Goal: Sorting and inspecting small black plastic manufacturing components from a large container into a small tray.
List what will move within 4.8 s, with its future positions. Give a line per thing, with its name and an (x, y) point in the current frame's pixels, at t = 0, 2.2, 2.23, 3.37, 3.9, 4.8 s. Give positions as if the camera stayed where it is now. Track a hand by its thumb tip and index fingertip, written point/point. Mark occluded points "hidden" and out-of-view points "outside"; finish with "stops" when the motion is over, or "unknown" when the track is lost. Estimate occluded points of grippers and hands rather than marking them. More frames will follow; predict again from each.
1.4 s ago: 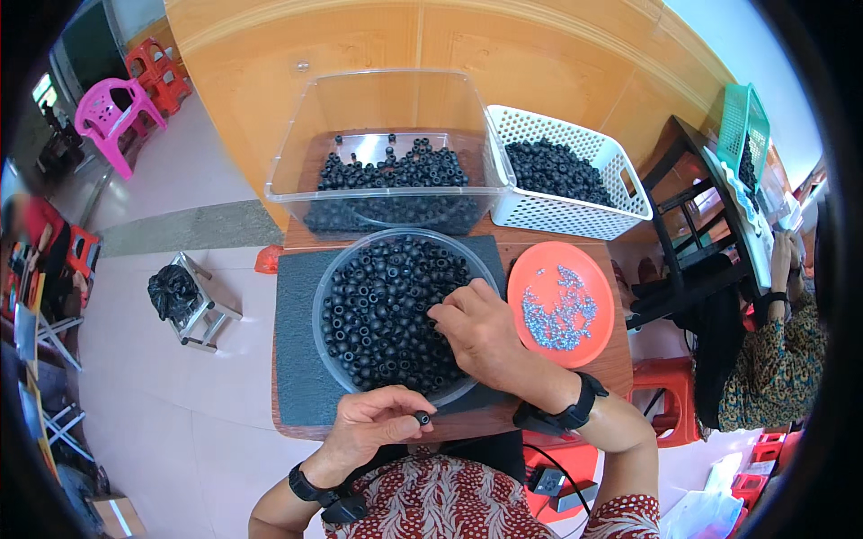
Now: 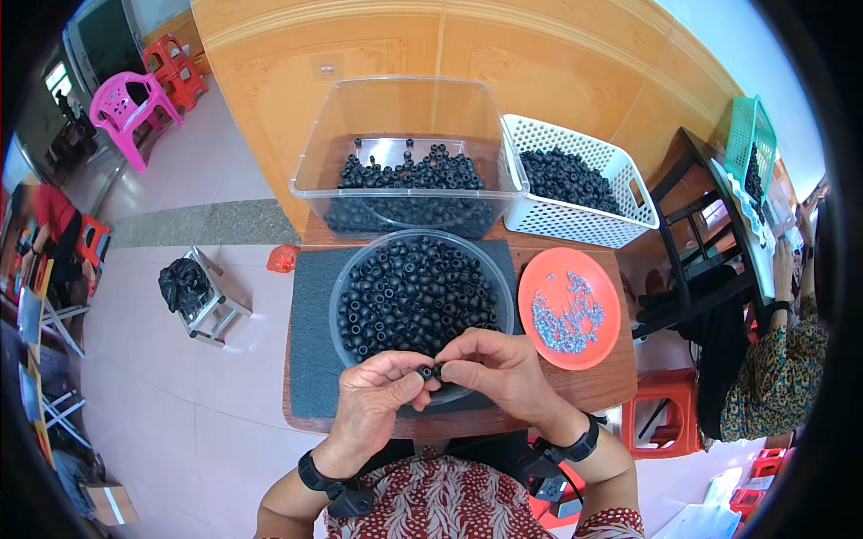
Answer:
black plastic socket piece: (425, 373) (445, 380) (445, 380) (457, 384) (457, 382) (464, 386)
black plastic cap: (440, 371) (454, 380) (454, 380) (464, 385) (461, 383) (468, 388)
left hand: (418, 376)/(424, 360) (442, 385)/(446, 367) (441, 385)/(446, 367) (445, 383)/(450, 374) (445, 376)/(454, 372) (447, 383)/(456, 386)
right hand: (449, 369)/(442, 359) (464, 382)/(465, 369) (465, 382)/(465, 369) (463, 393)/(464, 369) (456, 387)/(468, 372) (456, 395)/(484, 394)

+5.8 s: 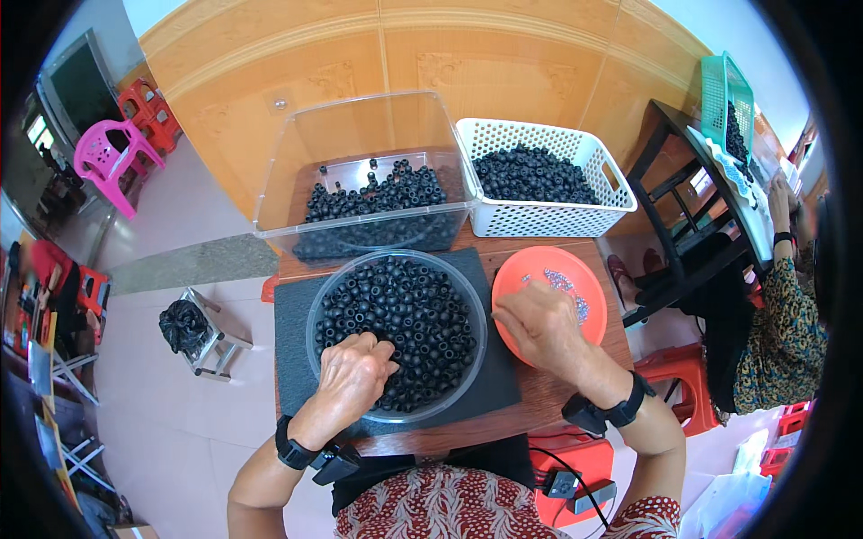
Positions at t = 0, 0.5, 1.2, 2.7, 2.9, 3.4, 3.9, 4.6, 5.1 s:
black plastic socket piece: hidden (402, 382) (420, 378) (419, 388) stops
left hand: (393, 369)/(384, 359) (391, 369)/(400, 372) (407, 374)/(424, 365) (415, 389)/(416, 381) stops
right hand: (501, 315)/(503, 307) (435, 387)/(434, 372) (431, 369)/(436, 365) (533, 299)/(534, 295) (520, 301)/(522, 296) (535, 308)/(522, 298) (520, 297)/(515, 290) (519, 301)/(515, 293) (506, 314)/(510, 309)

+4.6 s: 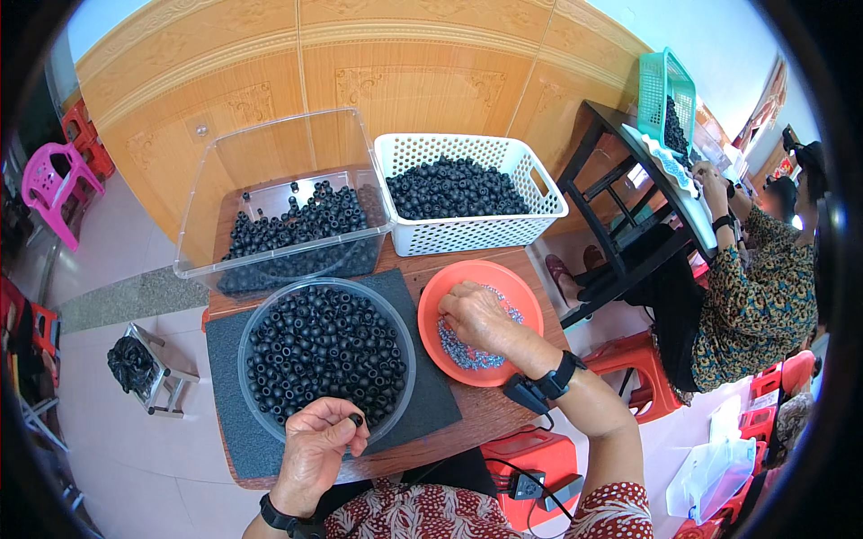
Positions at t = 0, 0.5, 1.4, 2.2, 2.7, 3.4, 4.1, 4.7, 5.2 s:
black plastic socket piece: (356, 419) (357, 419) (347, 426) (282, 433) (280, 430) (285, 430) (315, 417) (326, 417) (346, 426)
left hand: (349, 420)/(355, 412) (353, 422)/(355, 411) (347, 434)/(348, 415) (274, 438)/(284, 427) (271, 434)/(282, 424) (278, 434)/(287, 424) (314, 422)/(311, 407) (319, 422)/(322, 411) (343, 435)/(343, 411)
right hand: (452, 318)/(447, 311) (437, 335)/(440, 330) (359, 433)/(374, 429) (336, 388)/(323, 380) (334, 384)/(330, 383) (323, 382)/(330, 374) (338, 441)/(328, 434) (353, 438)/(339, 423) (359, 434)/(355, 420)

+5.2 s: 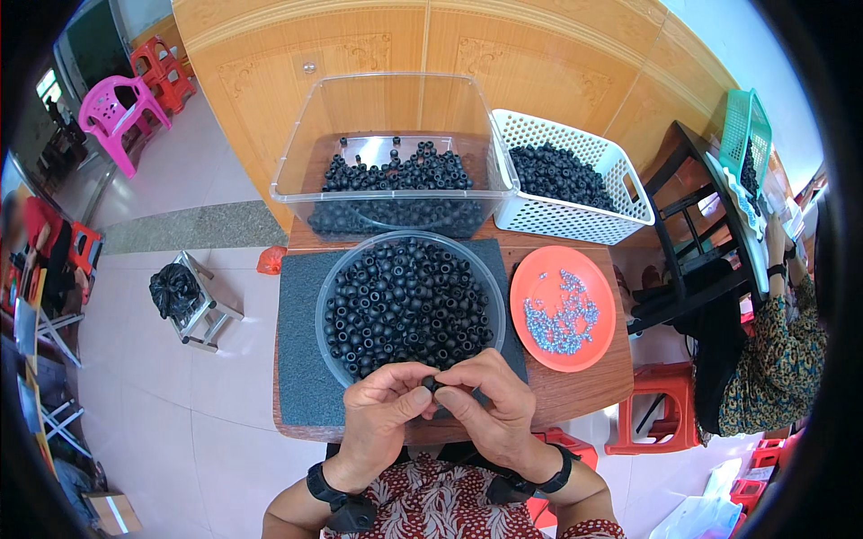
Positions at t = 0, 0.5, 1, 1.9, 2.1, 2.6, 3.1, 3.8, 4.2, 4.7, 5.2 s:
black plastic socket piece: (429, 384) (430, 387) (435, 391) (444, 390) (444, 391) (445, 393) (455, 391) hidden hidden hidden hidden
black plastic cap: (437, 385) (438, 389) (441, 392) (450, 396) (449, 395) (448, 394) (459, 392) hidden hidden hidden hidden
black plastic socket piece: hidden hidden hidden hidden hidden hidden hidden hidden (431, 352) (449, 370) (448, 377)
left hand: (424, 392)/(427, 369) (429, 395)/(432, 373) (429, 395)/(434, 378) (431, 387)/(436, 380) (438, 387)/(443, 380) (435, 389)/(457, 399) (441, 389)/(453, 394) (407, 346)/(412, 339) (424, 352)/(422, 335) (441, 370)/(448, 355) (442, 377)/(450, 366)
right hand: (443, 394)/(445, 378) (449, 395)/(448, 378) (455, 397)/(447, 379) (440, 411)/(445, 366) (439, 405)/(448, 369) (452, 409)/(453, 374) (463, 406)/(466, 375) (564, 191)/(574, 172) (532, 327)/(535, 316) (454, 382)/(461, 361) (460, 402)/(464, 377)

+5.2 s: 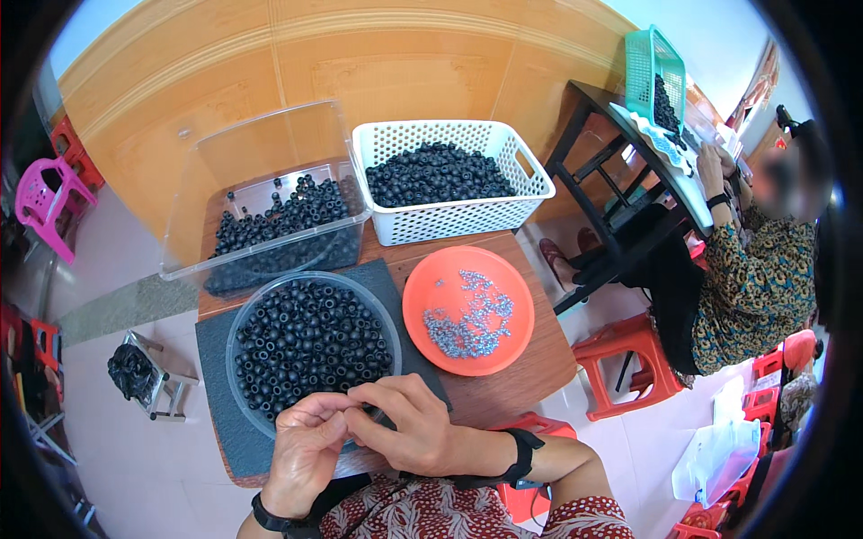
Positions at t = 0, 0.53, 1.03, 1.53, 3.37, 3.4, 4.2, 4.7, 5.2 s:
black plastic socket piece: (347, 411) (349, 418) (351, 419) (349, 419) (353, 422) (354, 424) (273, 429) (252, 424) (251, 421)
left hand: (338, 414)/(349, 400) (342, 418)/(349, 407) (342, 417)/(351, 410) (342, 418)/(352, 409) (350, 429)/(350, 410) (351, 431)/(351, 412) (270, 434)/(273, 423) (245, 427)/(252, 418) (243, 424)/(249, 417)
right hand: (366, 433)/(353, 411) (467, 305)/(466, 299) (459, 291)/(450, 285) (448, 296)/(441, 292) (362, 428)/(360, 417) (362, 430)/(361, 419) (333, 376)/(326, 370) (328, 375)/(309, 369) (341, 380)/(315, 370)

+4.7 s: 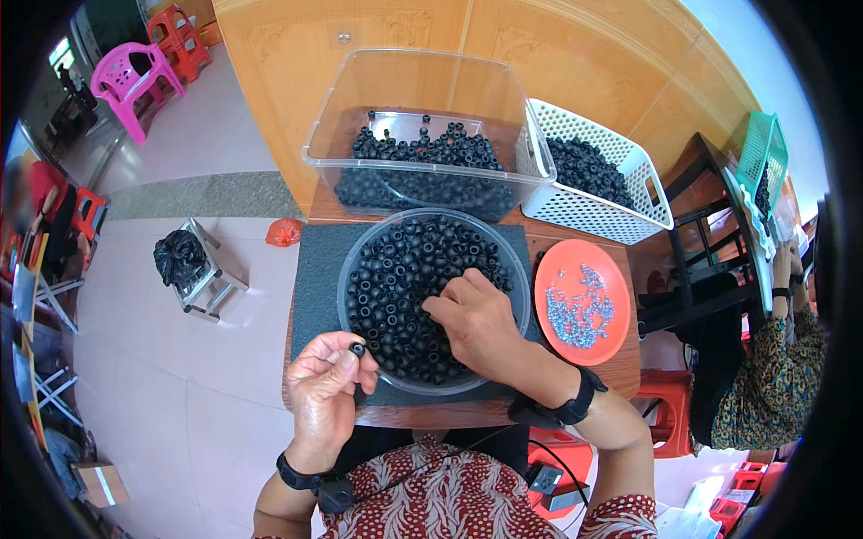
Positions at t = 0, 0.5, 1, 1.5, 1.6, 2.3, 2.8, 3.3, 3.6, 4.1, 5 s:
black plastic socket piece: (357, 349) (354, 346) (353, 344) (355, 344) (358, 345) (361, 345) (362, 346) (403, 354) (426, 356) (429, 348) (434, 354)
black plastic cap: hidden hidden hidden hidden hidden hidden hidden (440, 330) (446, 338) (440, 347) (450, 350)
left hand: (350, 351)/(357, 343) (346, 346)/(352, 341) (345, 344)/(351, 339) (348, 346)/(354, 338) (349, 346)/(355, 338) (352, 345)/(357, 340) (353, 347)/(358, 342) (396, 356)/(400, 345) (419, 358)/(424, 349) (429, 352)/(425, 340) (430, 360)/(430, 343)
right hand: (447, 321)/(432, 309) (459, 329)/(440, 311) (466, 332)/(448, 323) (438, 321)/(426, 312) (427, 336)/(417, 332) (423, 325)/(423, 315) (418, 328)/(416, 322) (441, 326)/(427, 324) (453, 330)/(439, 323) (445, 352)/(444, 342) (460, 358)/(461, 342)

